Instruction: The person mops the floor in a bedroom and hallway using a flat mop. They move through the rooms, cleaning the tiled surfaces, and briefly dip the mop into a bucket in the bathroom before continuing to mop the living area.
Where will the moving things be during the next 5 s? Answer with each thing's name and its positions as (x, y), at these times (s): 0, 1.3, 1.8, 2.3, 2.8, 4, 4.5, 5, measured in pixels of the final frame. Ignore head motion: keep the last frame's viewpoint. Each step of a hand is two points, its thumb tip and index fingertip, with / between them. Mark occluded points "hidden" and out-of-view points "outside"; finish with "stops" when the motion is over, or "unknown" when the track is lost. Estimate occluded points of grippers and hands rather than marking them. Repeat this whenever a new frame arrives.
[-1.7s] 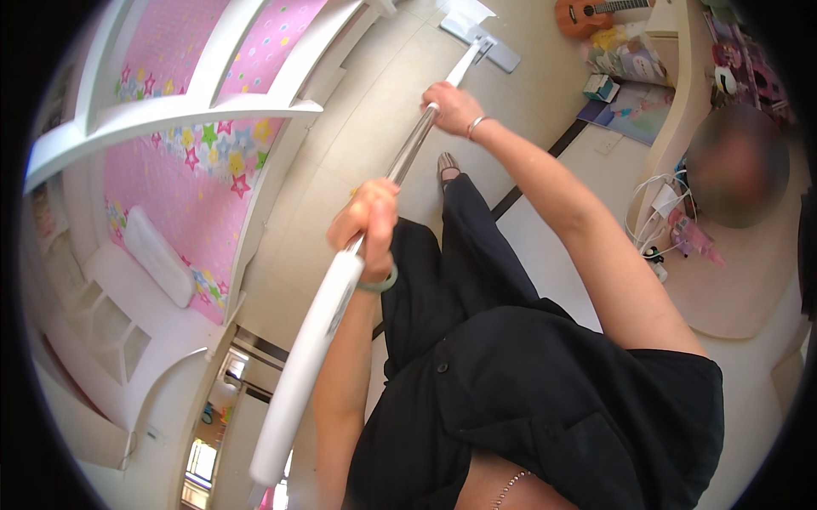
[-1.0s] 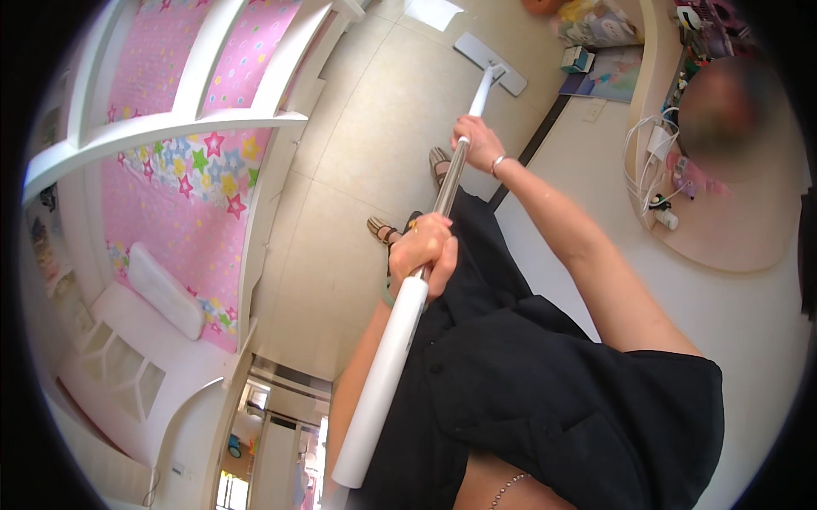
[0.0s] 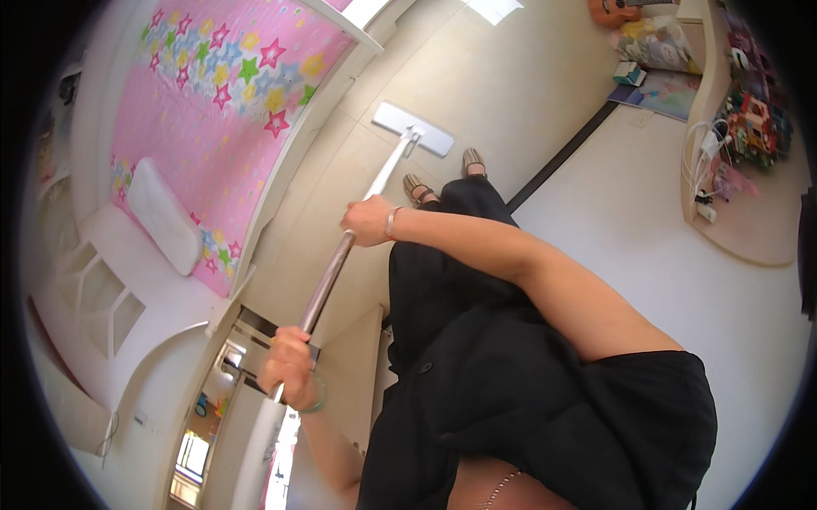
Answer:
white flat mop with metal pole: (333, 269) (351, 249) (291, 344) (358, 266) (516, 177) (277, 343) (365, 298) (429, 216)
left hand: (293, 364)/(297, 377) (316, 330)/(314, 345) (263, 412)/(269, 424) (313, 348)/(316, 360) (519, 227)/(502, 242) (260, 413)/(258, 423) (344, 379)/(336, 388) (403, 284)/(390, 298)
right hand: (352, 238)/(358, 233) (373, 208)/(370, 204) (310, 315)/(309, 310) (382, 228)/(380, 225) (518, 144)/(518, 144) (289, 310)/(292, 305) (384, 253)/(383, 251) (442, 169)/(448, 168)

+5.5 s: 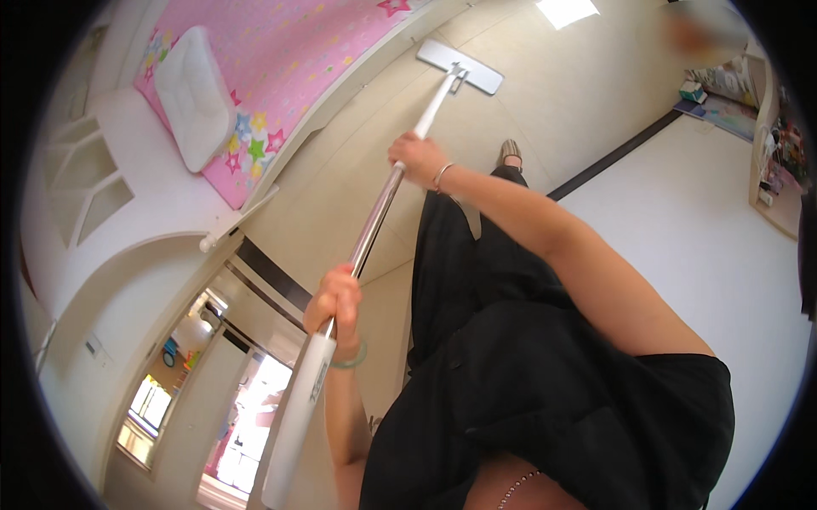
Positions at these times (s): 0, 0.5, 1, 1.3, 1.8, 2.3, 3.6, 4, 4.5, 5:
white flat mop with metal pole: (382, 207) (328, 309) (412, 204) (533, 133) (484, 205) (279, 255) (320, 297) (244, 272) (256, 290) (278, 270)
left hand: (344, 294)/(342, 314) (290, 385)/(298, 400) (363, 285)/(360, 304) (541, 168)/(523, 186) (460, 255)/(434, 260) (219, 314)/(210, 323) (278, 342)/(260, 341) (203, 332)/(185, 330) (224, 356)/(204, 355) (238, 326)/(224, 331)
right hand: (400, 170)/(395, 165) (349, 274)/(348, 268) (428, 172)/(427, 168) (532, 111)/(533, 111) (499, 172)/(501, 176) (312, 215)/(314, 216) (358, 260)/(358, 265) (287, 222)/(287, 230) (294, 232)/(300, 241) (317, 220)/(317, 224)

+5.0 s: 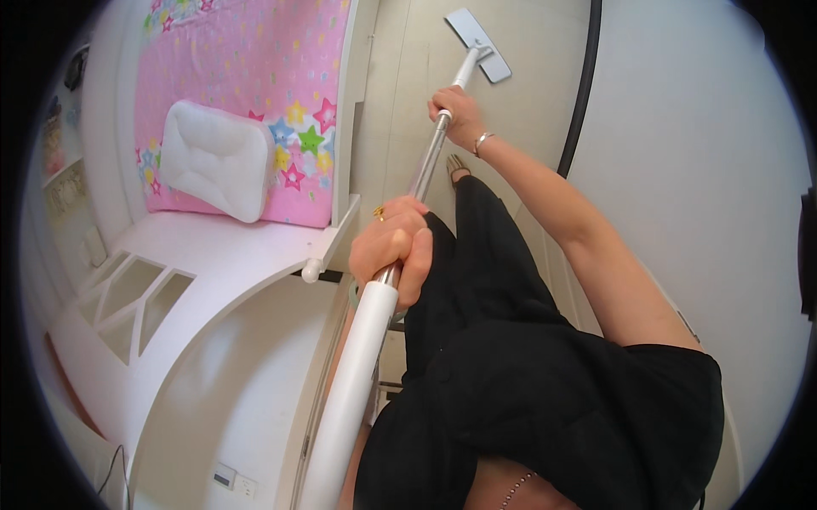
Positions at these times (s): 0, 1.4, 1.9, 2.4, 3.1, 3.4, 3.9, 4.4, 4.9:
white flat mop with metal pole: (431, 153) (383, 350) (419, 219) (355, 331) (378, 384) (384, 378) (453, 303) (385, 373) (375, 421)
left hand: (425, 226)/(400, 262) (368, 420)/(373, 427) (404, 295)/(397, 311) (343, 401)/(347, 411) (366, 440)/(372, 447) (375, 437)/(378, 445) (445, 374)/(433, 385) (377, 428)/(372, 436) (370, 464)/(371, 471)
right hand: (433, 112)/(436, 113) (398, 302)/(396, 300) (433, 162)/(431, 163) (365, 279)/(363, 278) (383, 343)/(384, 342) (393, 334)/(394, 332) (456, 245)/(463, 243) (392, 323)/(395, 324) (380, 390)/(381, 388)

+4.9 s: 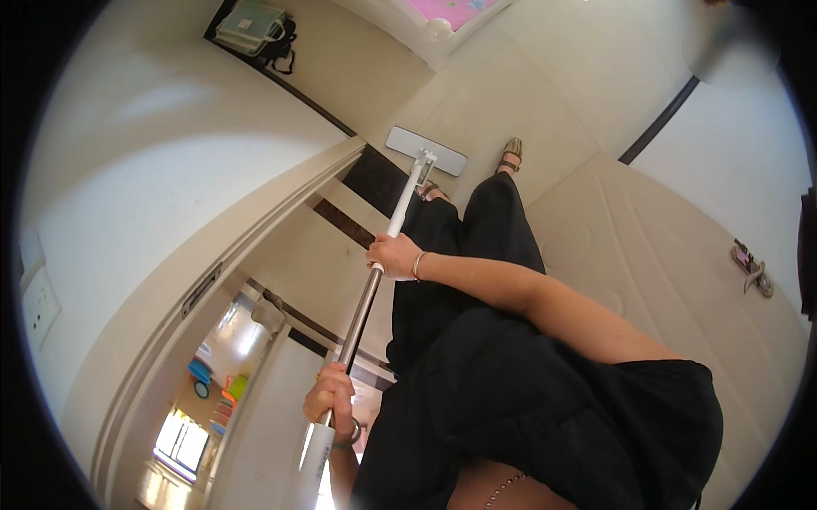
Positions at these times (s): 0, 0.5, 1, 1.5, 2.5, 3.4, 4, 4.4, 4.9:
white flat mop with metal pole: (365, 303) (461, 231) (546, 156) (367, 229) (279, 162) (356, 275) (392, 272) (479, 229) (415, 273)
left hand: (344, 386)/(340, 405) (468, 319)/(447, 337) (557, 208)/(541, 219) (339, 314)/(328, 337) (244, 209)/(256, 227) (312, 355)/(328, 379) (362, 361)/(358, 378) (481, 298)/(460, 314) (403, 346)/(390, 361)
right hand: (374, 267)/(377, 264) (466, 196)/(464, 197) (537, 127)/(544, 129) (378, 186)/(387, 188) (300, 134)/(294, 134) (377, 241)/(377, 235) (412, 229)/(410, 228) (480, 188)/(486, 182) (431, 227)/(432, 225)

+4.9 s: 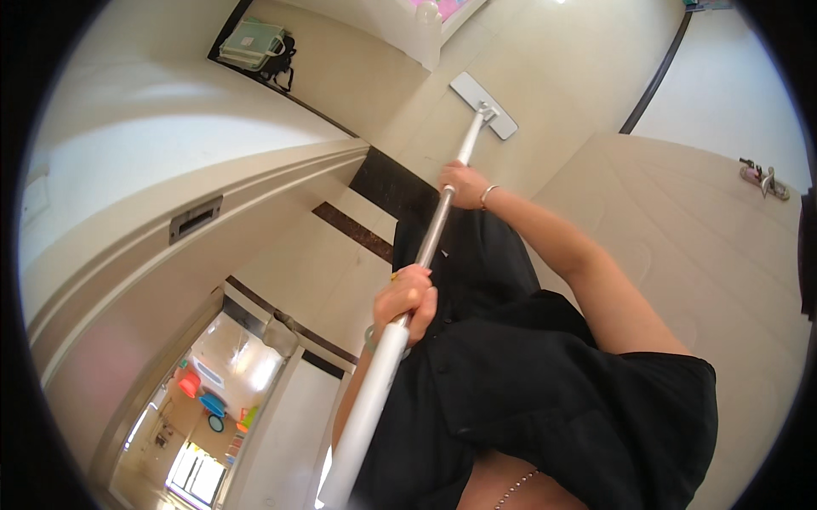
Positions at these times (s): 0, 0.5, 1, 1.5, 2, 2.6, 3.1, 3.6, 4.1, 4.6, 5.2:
white flat mop with metal pole: (435, 226) (351, 352) (357, 306) (357, 226) (362, 171) (362, 314) (344, 325) (338, 179) (362, 260) (350, 384) (375, 349)
left hand: (431, 287)/(415, 309) (336, 416)/(334, 430) (345, 382)/(332, 392) (342, 308)/(327, 329) (354, 220)/(334, 249) (338, 378)/(329, 397) (321, 398)/(315, 413) (327, 236)/(321, 259) (349, 330)/(347, 351) (346, 441)/(344, 450) (359, 410)/(357, 417)
right hand: (446, 195)/(447, 192) (366, 320)/(364, 313) (377, 269)/(379, 265) (374, 194)/(376, 193) (377, 148)/(380, 145) (379, 276)/(378, 271) (365, 286)/(366, 283) (349, 150)/(347, 146) (375, 219)/(373, 214) (362, 349)/(357, 344) (394, 308)/(391, 304)

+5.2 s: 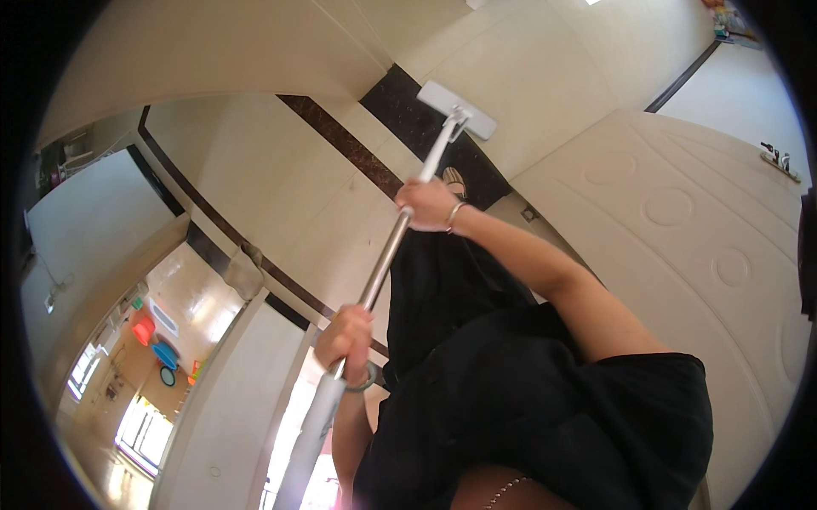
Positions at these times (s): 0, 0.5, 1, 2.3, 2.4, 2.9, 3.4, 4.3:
white flat mop with metal pole: (388, 252) (479, 206) (365, 307) (385, 262) (358, 284) (333, 358) (350, 378) (295, 383)
left hand: (364, 336)/(357, 350) (478, 271)/(456, 287) (340, 378)/(328, 390) (366, 333)/(352, 347) (343, 357)/(331, 368) (325, 419)/(330, 433) (345, 441)/(342, 452) (279, 432)/(275, 437)
right hand: (409, 214)/(406, 209) (480, 168)/(487, 170) (387, 259)/(388, 260) (404, 209)/(404, 209) (378, 230)/(377, 230) (339, 311)/(337, 309) (364, 330)/(358, 328) (312, 345)/(311, 345)

